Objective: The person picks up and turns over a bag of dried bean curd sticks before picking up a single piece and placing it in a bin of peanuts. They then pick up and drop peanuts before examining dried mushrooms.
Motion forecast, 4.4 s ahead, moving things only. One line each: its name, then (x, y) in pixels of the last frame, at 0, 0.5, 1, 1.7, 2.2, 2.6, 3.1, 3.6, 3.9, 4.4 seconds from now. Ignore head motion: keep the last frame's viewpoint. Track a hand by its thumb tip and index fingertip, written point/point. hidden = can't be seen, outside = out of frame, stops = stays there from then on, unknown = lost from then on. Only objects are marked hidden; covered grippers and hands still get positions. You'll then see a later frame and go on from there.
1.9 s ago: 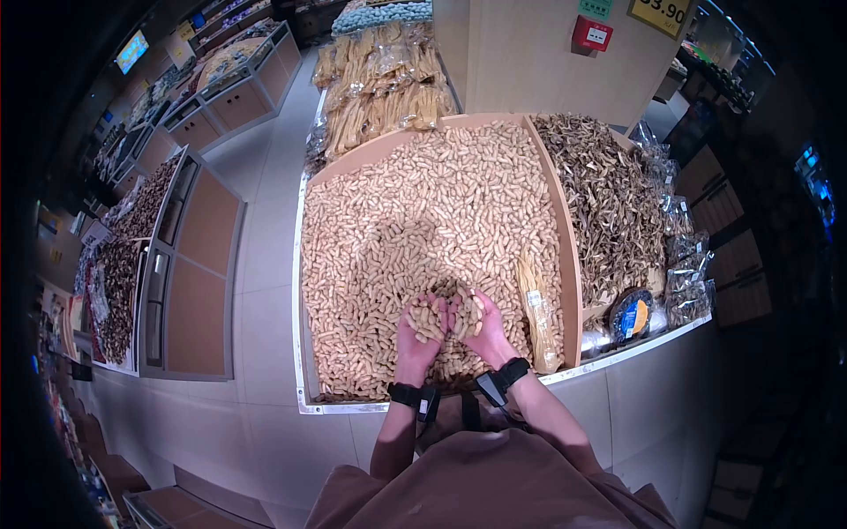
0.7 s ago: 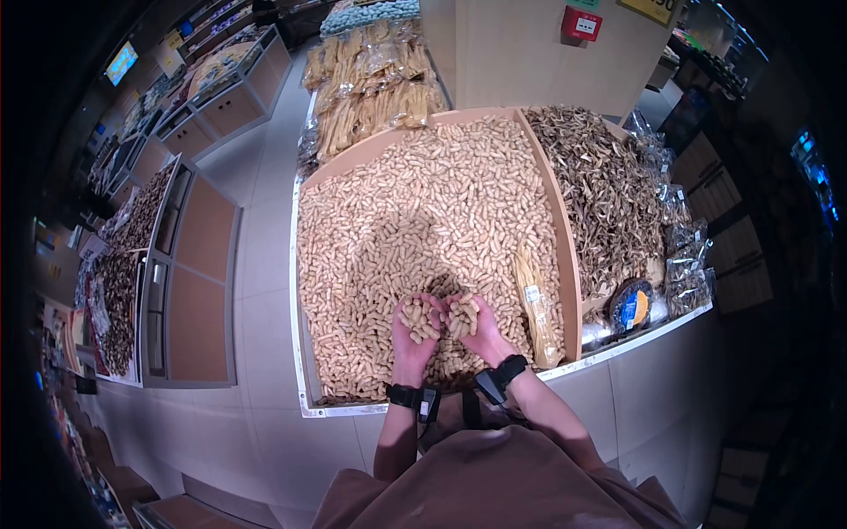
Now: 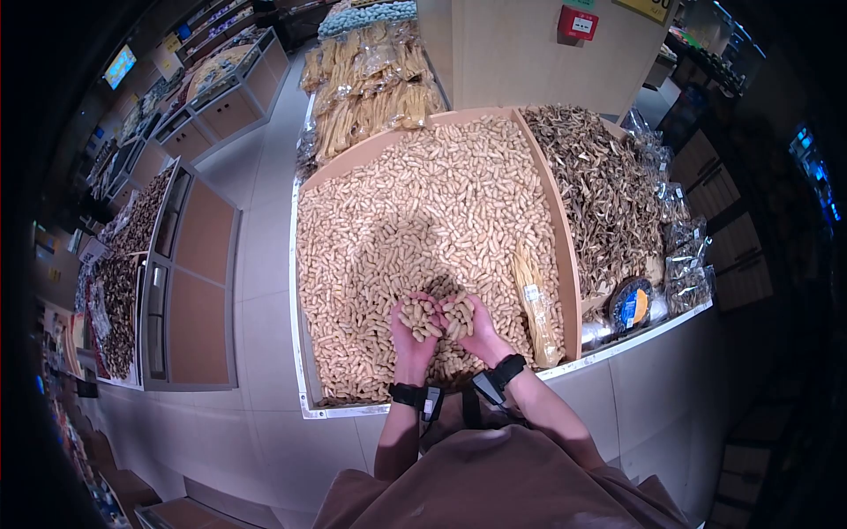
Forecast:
handful of peanuts: (435, 319) (440, 317) (443, 315) (440, 321) (439, 321) (420, 328) hidden hidden hidden hidden
left hand: (402, 300)/(413, 298) (403, 304)/(412, 300) (411, 303)/(421, 298) (406, 311)/(417, 301) (407, 317)/(421, 304) (402, 319)/(417, 312) (416, 318)/(409, 307) (426, 318)/(422, 315) (430, 321)/(432, 323) (435, 325)/(434, 322)
right hand: (467, 295)/(452, 300) (477, 293)/(462, 296) (481, 294)/(464, 292) (477, 302)/(460, 302) (478, 304)/(461, 305) (480, 304)/(462, 308) (477, 306)/(473, 306) (464, 321)/(461, 309) (442, 339)/(446, 321) (442, 336)/(444, 320)

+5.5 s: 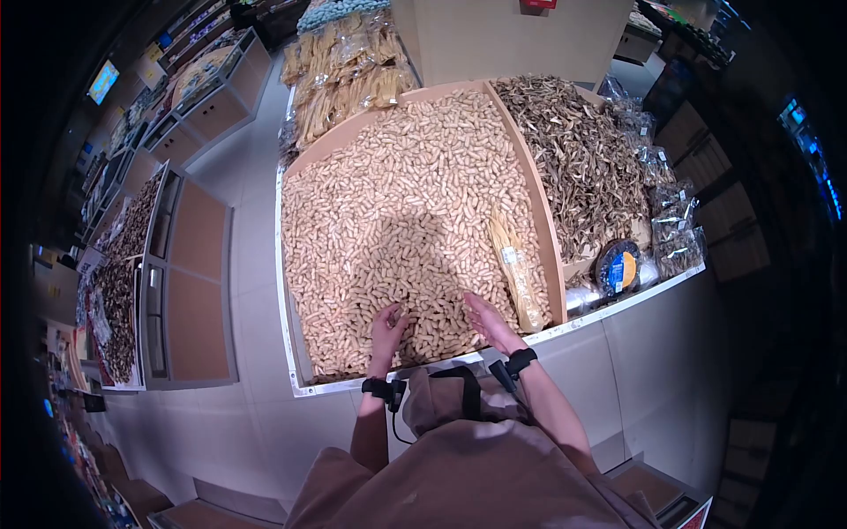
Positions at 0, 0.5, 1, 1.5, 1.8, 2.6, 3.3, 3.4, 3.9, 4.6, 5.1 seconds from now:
handful of peanuts: hidden hidden (431, 329) (425, 317) (426, 307) (428, 312) hidden hidden hidden hidden hidden
left hand: (410, 317)/(397, 304) (434, 330)/(403, 306) (424, 320)/(414, 311) (408, 297)/(420, 297) (401, 292)/(415, 298) (388, 300)/(399, 304) (379, 306)/(383, 300) (414, 319)/(397, 297) (435, 334)/(421, 301) (421, 329)/(393, 300) (437, 353)/(433, 296)
right hand: (474, 297)/(467, 295) (460, 310)/(461, 308) (432, 311)/(439, 304) (427, 294)/(424, 299) (436, 281)/(428, 288) (462, 281)/(454, 288) (450, 293)/(443, 291) (453, 296)/(449, 290) (458, 330)/(453, 306) (452, 307)/(460, 271) (453, 327)/(469, 279)

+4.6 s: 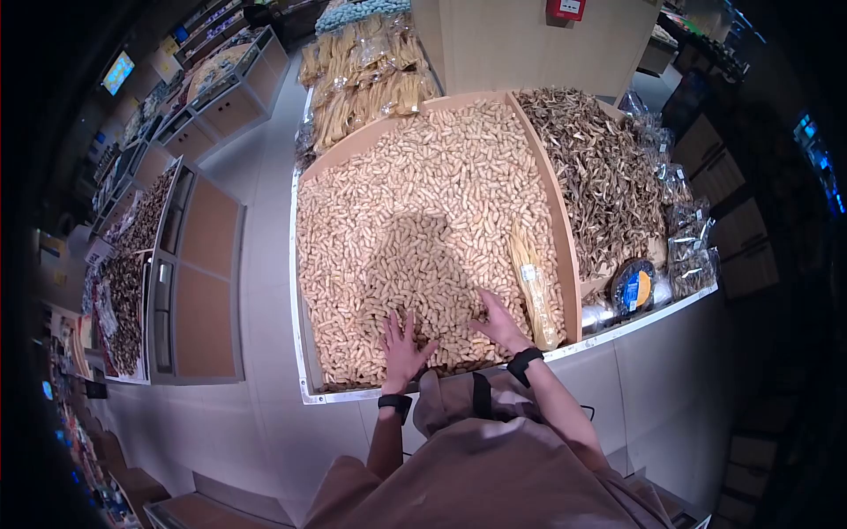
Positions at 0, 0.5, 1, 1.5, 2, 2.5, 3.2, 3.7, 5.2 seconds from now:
left hand: (437, 344)/(410, 313) (451, 369)/(451, 311) (498, 334)/(494, 294) (560, 308)/(556, 305) (644, 320)/(646, 316) (660, 326)/(659, 322) (640, 229)/(638, 215) (637, 220)/(634, 215) (693, 252)/(687, 246)
right hand: (469, 324)/(479, 288) (470, 345)/(488, 296) (525, 315)/(523, 314) (589, 308)/(589, 305) (669, 313)/(665, 309) (681, 333)/(674, 329) (700, 292)/(694, 290) (692, 287)/(686, 286) (707, 255)/(698, 241)

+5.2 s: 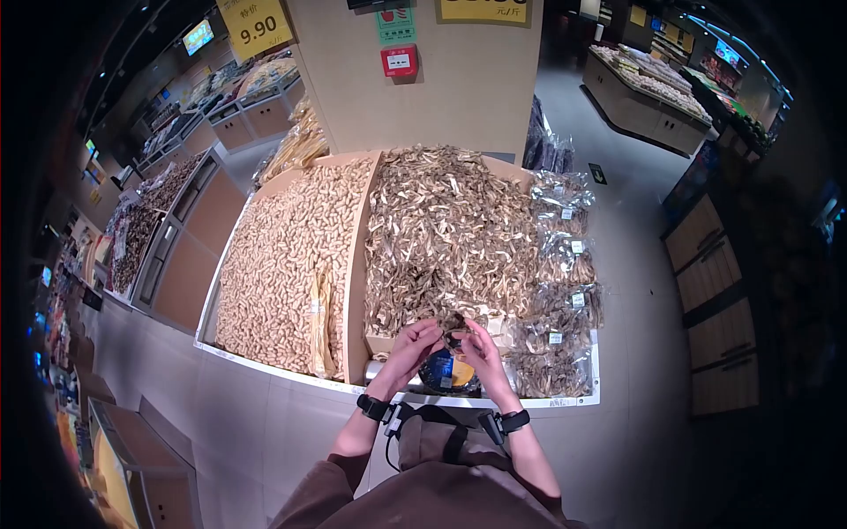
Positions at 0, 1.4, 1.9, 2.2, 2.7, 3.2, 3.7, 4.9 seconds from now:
dried mushroom piece: (446, 329) (368, 314) (405, 299) (415, 299) (409, 290) (411, 290) (410, 286) (401, 287)
left hand: (437, 331)/(440, 322) (362, 316)/(370, 306) (397, 301)/(404, 295) (408, 302)/(413, 294) (401, 293)/(404, 288) (403, 291)/(407, 285) (410, 298)/(411, 300) (396, 294)/(401, 291)
right hand: (464, 342)/(466, 322) (377, 317)/(380, 311) (416, 303)/(417, 298) (423, 299)/(424, 296) (422, 295)/(422, 291) (417, 291)/(418, 287) (417, 283)/(414, 277) (427, 285)/(427, 281)

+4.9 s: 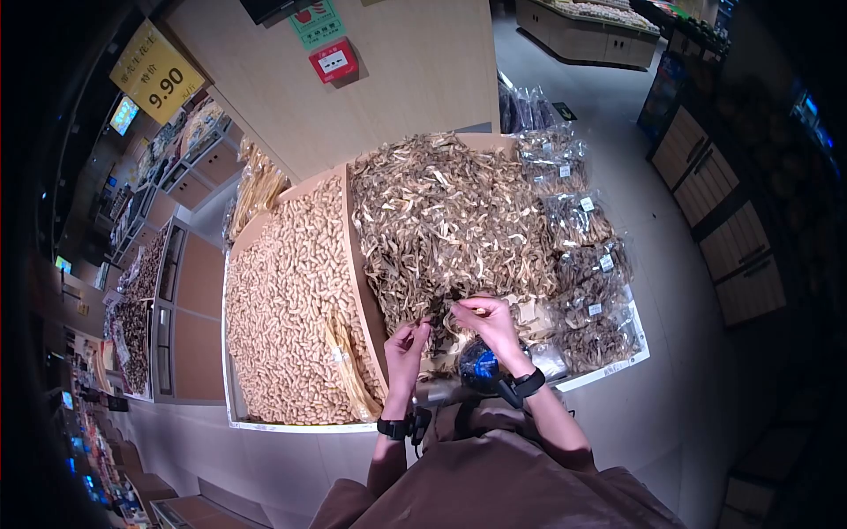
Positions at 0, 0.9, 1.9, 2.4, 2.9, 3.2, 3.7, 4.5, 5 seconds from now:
right hand: (457, 310)/(455, 305) (448, 321)/(448, 315) (454, 312)/(454, 304) (444, 322)/(446, 314) (451, 317)/(446, 309) (445, 324)/(438, 314) (440, 331)/(439, 317) stops

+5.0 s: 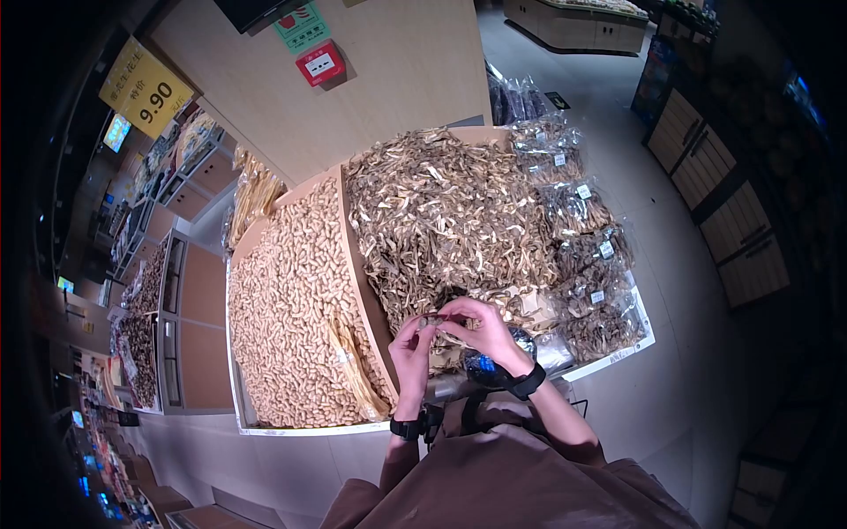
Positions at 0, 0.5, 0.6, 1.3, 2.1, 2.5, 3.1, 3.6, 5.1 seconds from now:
dried mushroom piece: (430, 321) (431, 320) (431, 320) (430, 320) (430, 323) (430, 322) (442, 330) (401, 310) hidden
left hand: (434, 328)/(434, 317) (431, 329)/(429, 319) (431, 329)/(428, 319) (431, 329)/(425, 318) (433, 332)/(429, 318) (427, 328)/(432, 321) (432, 328)/(437, 325) (407, 311)/(399, 300) (496, 376)/(491, 346)
right hand: (445, 325)/(443, 314) (443, 331)/(436, 314) (443, 331)/(437, 313) (443, 327)/(438, 313) (443, 329)/(438, 314) (443, 328)/(438, 315) (454, 333)/(454, 317) (460, 327)/(460, 315) (562, 381)/(574, 365)

